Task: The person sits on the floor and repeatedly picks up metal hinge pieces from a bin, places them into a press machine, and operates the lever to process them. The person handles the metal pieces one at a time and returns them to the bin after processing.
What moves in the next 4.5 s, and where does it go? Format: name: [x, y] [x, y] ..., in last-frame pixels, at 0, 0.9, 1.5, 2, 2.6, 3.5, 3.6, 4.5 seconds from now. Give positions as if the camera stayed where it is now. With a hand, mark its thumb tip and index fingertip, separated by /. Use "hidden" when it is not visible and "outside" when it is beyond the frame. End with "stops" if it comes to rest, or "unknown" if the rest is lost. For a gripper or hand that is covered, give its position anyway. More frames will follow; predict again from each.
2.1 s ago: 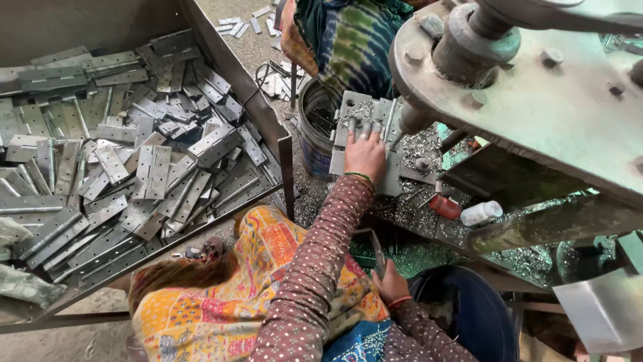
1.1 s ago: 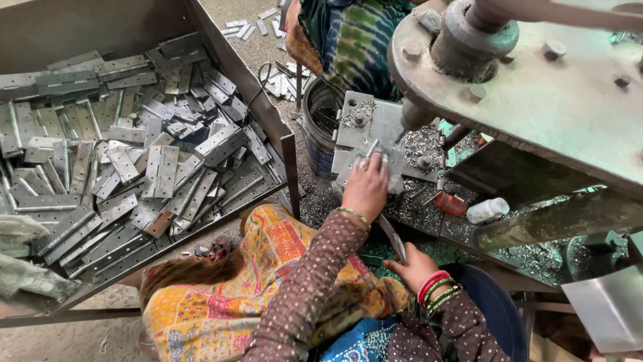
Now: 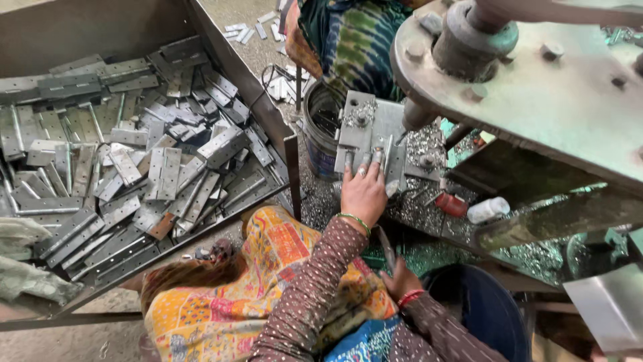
metal press lever handle: [387, 249] [387, 249] [401, 245] [405, 251] [401, 243] [392, 251] [396, 243] [395, 243]
steel hinge with holes: [388, 158] [390, 135] [397, 126] [395, 121] [395, 121] [395, 121] [395, 121] hidden
steel hinge with holes: hidden hidden hidden hidden [317, 159] [391, 162] [392, 167] [389, 128]
left hand: [380, 182]/[379, 163] [382, 168]/[381, 157] [390, 160]/[388, 155] [216, 197]/[197, 189] [315, 193]/[314, 176] [381, 184]/[381, 167] [386, 186]/[384, 173] [380, 161]/[390, 143]
right hand: [381, 269]/[398, 258] [382, 272]/[398, 262] [390, 269]/[410, 264] [395, 278]/[412, 276] [392, 267]/[412, 261] [384, 273]/[400, 265] [394, 269]/[412, 262] [391, 275]/[410, 267]

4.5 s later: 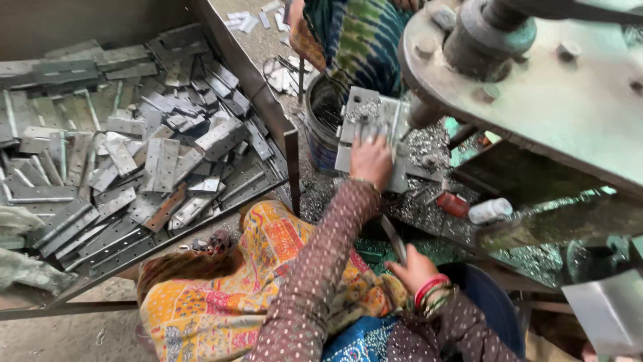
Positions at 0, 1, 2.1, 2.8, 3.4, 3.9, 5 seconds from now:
metal press lever handle: [394, 239] [399, 243] [390, 240] [384, 249] [393, 237] [397, 252] [399, 242]
steel hinge with holes: [392, 125] [401, 160] [390, 163] [392, 145] [395, 126] [391, 130] [391, 130]
steel hinge with holes: [161, 165] [161, 165] [161, 165] [161, 165] [161, 165] [161, 165] [339, 161]
left hand: [381, 157]/[392, 139] [408, 185]/[407, 179] [387, 186]/[382, 167] [384, 172]/[382, 165] [385, 162]/[387, 159] [349, 165]/[345, 150] [331, 177]/[327, 163]
right hand: [388, 272]/[408, 264] [386, 262]/[405, 260] [385, 267]/[403, 263] [376, 266]/[391, 258] [385, 265]/[404, 261] [384, 273]/[400, 265] [391, 267]/[409, 262]

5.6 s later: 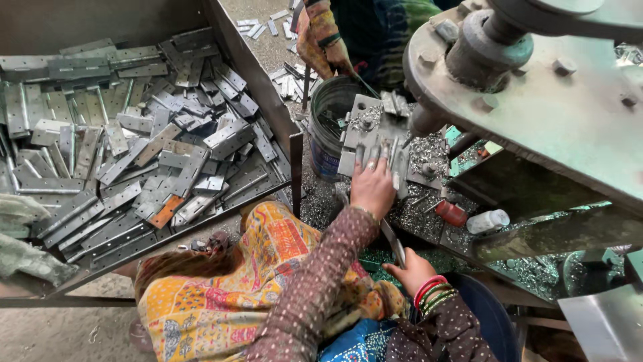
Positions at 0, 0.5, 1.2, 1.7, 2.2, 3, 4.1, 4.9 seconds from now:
metal press lever handle: [394, 242] [395, 243] [387, 251] [389, 253] [391, 252] [395, 245] [381, 254] [382, 257]
steel hinge with holes: [393, 163] [393, 152] [395, 148] [397, 140] [395, 132] [374, 160] [391, 149] [398, 124]
left hand: [387, 177]/[386, 162] [386, 176]/[384, 164] [384, 180]/[384, 173] [387, 173]/[389, 164] [388, 164]/[388, 159] [388, 179]/[389, 161] [386, 177]/[384, 165] [391, 152]/[388, 149]
right hand: [387, 265]/[406, 260] [387, 271]/[406, 268] [376, 271]/[394, 260] [380, 269]/[396, 262] [383, 275]/[399, 272] [387, 268]/[406, 265] [375, 271]/[391, 261] [377, 270]/[393, 264]

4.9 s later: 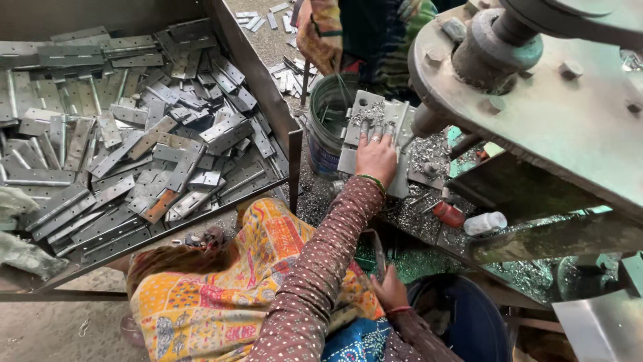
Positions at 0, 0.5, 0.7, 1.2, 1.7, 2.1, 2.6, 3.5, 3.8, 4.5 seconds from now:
metal press lever handle: [379, 256] [400, 253] [402, 257] [398, 252] [394, 250] [395, 248] [394, 249] [394, 247] [389, 252] [394, 254]
steel hinge with holes: [186, 166] [186, 166] [171, 167] [213, 164] [372, 157] [373, 176] [395, 168] [401, 142] [401, 138] [392, 177]
left hand: [392, 151]/[389, 148] [215, 173]/[205, 165] [173, 181]/[165, 165] [197, 185]/[195, 168] [367, 178]/[379, 155] [387, 203]/[371, 177] [389, 184]/[386, 170] [392, 172]/[391, 163] [389, 168]/[388, 165] [386, 204]/[386, 186]
right hand: [374, 270]/[389, 265] [392, 279]/[408, 280] [392, 280]/[407, 278] [389, 278]/[407, 277] [385, 271]/[405, 268] [385, 272]/[407, 267] [384, 272]/[403, 267] [385, 275]/[402, 268] [381, 274]/[397, 268] [383, 272]/[403, 269]

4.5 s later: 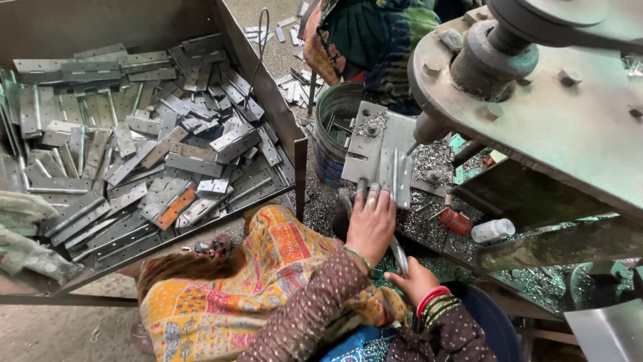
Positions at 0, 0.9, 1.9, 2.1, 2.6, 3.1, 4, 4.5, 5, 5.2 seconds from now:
metal press lever handle: [399, 255] [398, 253] [396, 248] [384, 258] [383, 258] [393, 248] [409, 260] [402, 258] [396, 256] [393, 255]
steel hinge with holes: [395, 178] [396, 176] [396, 161] [395, 151] [398, 141] [404, 120] [395, 130] stops
steel hinge with holes: hidden hidden hidden hidden hidden hidden hidden [227, 180] [281, 162] [354, 168]
left hand: [389, 204]/[389, 187] [397, 200]/[383, 178] [389, 185]/[387, 174] [390, 177]/[388, 169] [393, 171]/[392, 161] [398, 154]/[397, 152] [229, 185]/[218, 171] [227, 184]/[229, 181] [257, 181]/[245, 160] [352, 185]/[341, 171]
right hand: [388, 273]/[408, 271] [387, 273]/[405, 270] [388, 271]/[404, 269] [378, 271]/[393, 266] [377, 271]/[393, 265] [384, 270]/[398, 269] [390, 274]/[406, 274] unknown

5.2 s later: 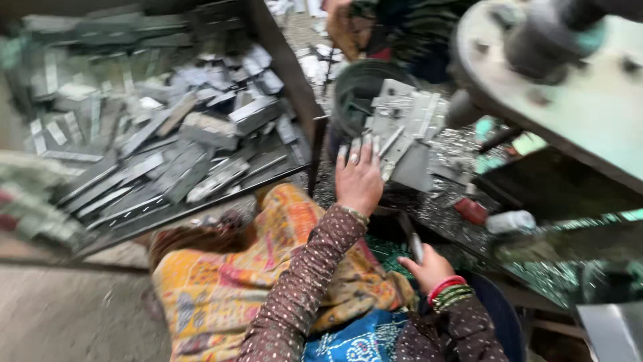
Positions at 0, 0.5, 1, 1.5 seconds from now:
steel hinge with holes: [388, 147] [426, 153] [430, 145] [438, 125]
left hand: [383, 164]/[373, 149] [417, 177]/[416, 161] [419, 162]/[421, 146] [431, 148]/[429, 136]

